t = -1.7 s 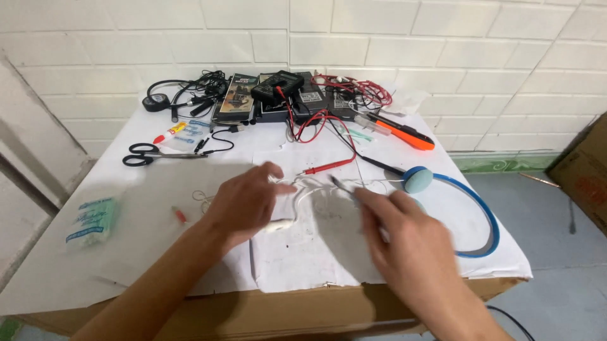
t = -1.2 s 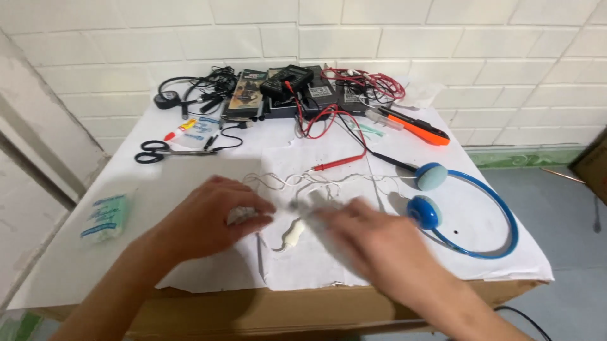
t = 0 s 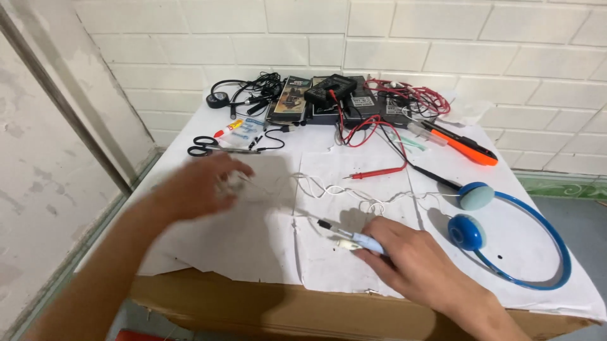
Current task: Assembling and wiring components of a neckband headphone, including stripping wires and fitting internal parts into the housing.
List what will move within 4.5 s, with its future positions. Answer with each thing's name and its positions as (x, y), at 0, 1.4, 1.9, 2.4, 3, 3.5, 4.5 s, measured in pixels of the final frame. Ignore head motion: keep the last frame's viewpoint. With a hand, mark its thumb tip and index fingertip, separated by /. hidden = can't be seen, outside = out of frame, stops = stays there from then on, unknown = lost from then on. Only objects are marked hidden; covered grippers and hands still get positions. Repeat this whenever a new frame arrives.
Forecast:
white cable with inline control: (347, 244) (342, 219) (355, 229) (347, 219) (341, 216) stops
light blue handled brush: (362, 241) (375, 234) (395, 252) (400, 231) (442, 143) stops
packet of green cotton swabs: (162, 201) (162, 201) (162, 201) (162, 201) (162, 201) (131, 140) (327, 167)
left hand: (232, 197)/(251, 177) (340, 229)/(343, 210) (361, 236)/(364, 229) (360, 236)/(360, 199) (179, 155)/(161, 161) (149, 149)/(126, 148) (350, 181)/(341, 140)
right hand: (358, 252)/(370, 250) (381, 255)/(373, 213) (400, 271)/(394, 238) (413, 252)/(405, 222) (430, 106)/(434, 90) (382, 81)/(389, 47) (341, 175)/(333, 160)

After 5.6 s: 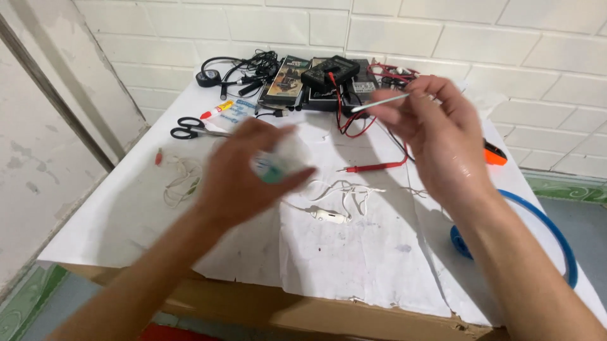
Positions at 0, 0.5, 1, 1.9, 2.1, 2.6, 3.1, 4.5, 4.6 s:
white cable with inline control: (330, 216) (330, 216) (332, 209) (325, 182) (321, 180) (322, 181) (316, 193) (329, 210) (336, 214)
blue headphones: (517, 239) (517, 239) (517, 239) (517, 239) (517, 239) (517, 239) (517, 239) (532, 205) (533, 147)
packet of green cotton swabs: (278, 163) (151, 192) stops
cotton swab: (381, 101) hidden hidden hidden hidden (364, 143) (352, 154) hidden hidden
left hand: (312, 175)/(295, 127) (200, 186)/(157, 161) (320, 220)/(323, 206) (327, 194)/(332, 163) (321, 188)/(315, 153) (313, 182)/(312, 174) (322, 199)/(317, 187) (328, 209)/(340, 199) (332, 216)/(349, 200)
right hand: (413, 92)/(414, 96) (380, 139)/(350, 141) (345, 215)/(345, 208) (341, 185)/(337, 181) (341, 184)/(334, 178) (337, 185)/(332, 177) (332, 195)/(327, 192) (510, 249)/(514, 231) (508, 203)/(512, 185)

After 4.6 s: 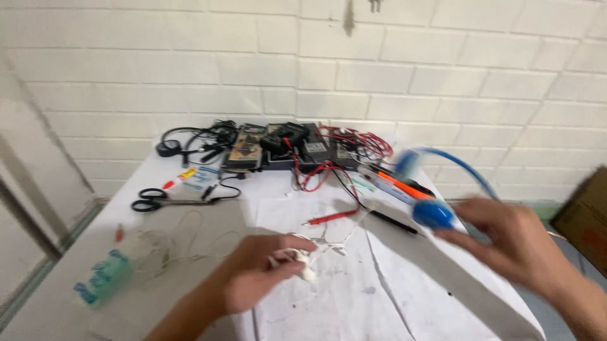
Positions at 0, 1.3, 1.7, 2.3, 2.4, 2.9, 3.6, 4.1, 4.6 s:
white cable with inline control: (305, 266) (356, 269) (338, 272) (330, 266) (330, 265) (323, 257) (318, 251) (315, 249) (313, 251)
blue headphones: (446, 189) (237, 197) stops
orange and black utility knife: (404, 184) (404, 184) (404, 184) (404, 184) (404, 184) (413, 173) (390, 186) (371, 219) (360, 236)
left hand: (302, 268)/(315, 251) (351, 281)/(350, 259) (331, 283)/(332, 261) (322, 276)/(320, 256) (321, 278)/(320, 255) (319, 268)/(318, 249) (312, 257)/(313, 232) (312, 258)/(310, 246) (309, 260)/(306, 243)
right hand: (439, 236)/(440, 220) (371, 273)/(361, 263) (354, 277)/(346, 265) (367, 196)/(359, 174) (406, 161)/(400, 153) (417, 183)/(428, 179) (380, 191)/(371, 197) (362, 227)/(359, 221) (349, 253)/(343, 236)

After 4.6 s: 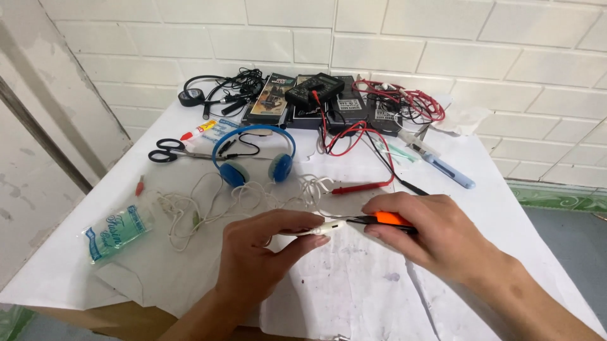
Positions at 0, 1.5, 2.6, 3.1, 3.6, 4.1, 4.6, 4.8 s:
white cable with inline control: (328, 227) (321, 221) (325, 221) (318, 221) (321, 225) (318, 225) (314, 220) (314, 220)
orange and black utility knife: (389, 221) (375, 227) (374, 228) (374, 229) (372, 232) (371, 227) (374, 221) (374, 220)
left hand: (323, 237)/(321, 218) (314, 231)/(309, 209) (315, 229)/(312, 208) (318, 230)/(315, 212) (316, 231)/(316, 215) (314, 231)/(315, 216) (309, 224)/(308, 208) (308, 226)/(308, 209)
right hand: (372, 234)/(368, 213) (375, 236)/(352, 224) (376, 232)/(350, 220) (374, 234)/(348, 223) (382, 234)/(351, 226) (383, 236)/(348, 225) (389, 230)/(354, 220) (390, 230)/(355, 221)

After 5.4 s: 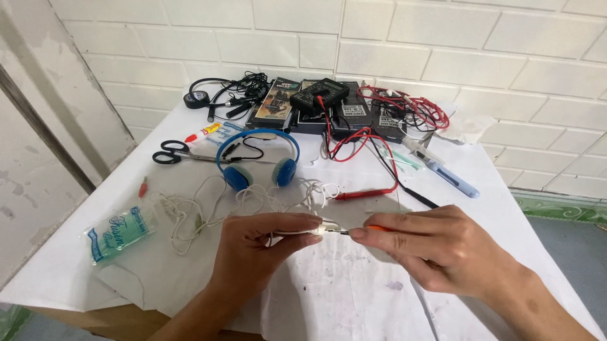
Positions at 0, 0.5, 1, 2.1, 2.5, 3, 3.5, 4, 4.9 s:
white cable with inline control: (327, 228) (324, 231) (323, 229) (320, 229) (328, 228) (325, 229) (313, 218) (313, 215) (319, 222)
orange and black utility knife: (385, 232) (385, 231) (385, 232) (396, 239) (394, 240) (393, 239) (399, 230) (401, 231) (403, 234)
left hand: (316, 239)/(317, 221) (316, 237)/(314, 221) (313, 235)/(312, 215) (311, 231)/(312, 207) (311, 234)/(319, 217) (311, 230)/(318, 212) (303, 221)/(307, 197) (301, 219)/(301, 203) (306, 233)/(307, 211)
right hand: (386, 248)/(357, 232) (389, 246)/(357, 231) (389, 244)/(354, 229) (383, 243)/(361, 228) (383, 242)/(360, 231) (385, 241)/(358, 232) (389, 232)/(366, 217) (391, 232)/(365, 216) (392, 237)/(367, 219)

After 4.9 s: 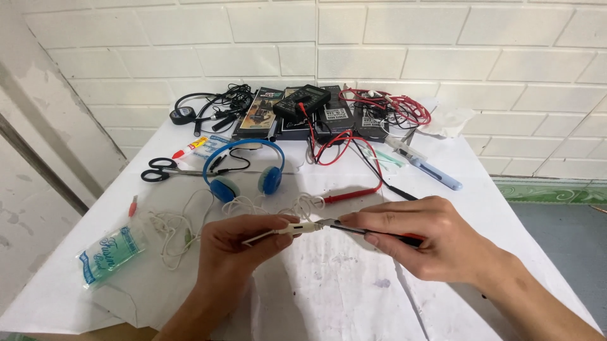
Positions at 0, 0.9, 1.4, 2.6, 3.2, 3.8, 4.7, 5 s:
white cable with inline control: (303, 227) (294, 218) (304, 234) (304, 229) (305, 228) (308, 235) (308, 219) (307, 220)
orange and black utility knife: (378, 233) (379, 231) (380, 239) (378, 237) (380, 241) (382, 244) (367, 231) (363, 231)
left hand: (290, 239)/(289, 217) (282, 229)/(280, 210) (306, 246)/(311, 221) (299, 242)/(305, 218) (294, 237)/(301, 218) (297, 242)/(305, 222) (308, 232)/(315, 221) (308, 234)/(314, 219)
right hand: (368, 236)/(343, 221) (371, 233)/(348, 215) (370, 240)/(347, 227) (373, 239)/(350, 226) (375, 238)/(346, 234) (372, 250)/(350, 237) (363, 238)/(345, 202) (361, 242)/(345, 208)

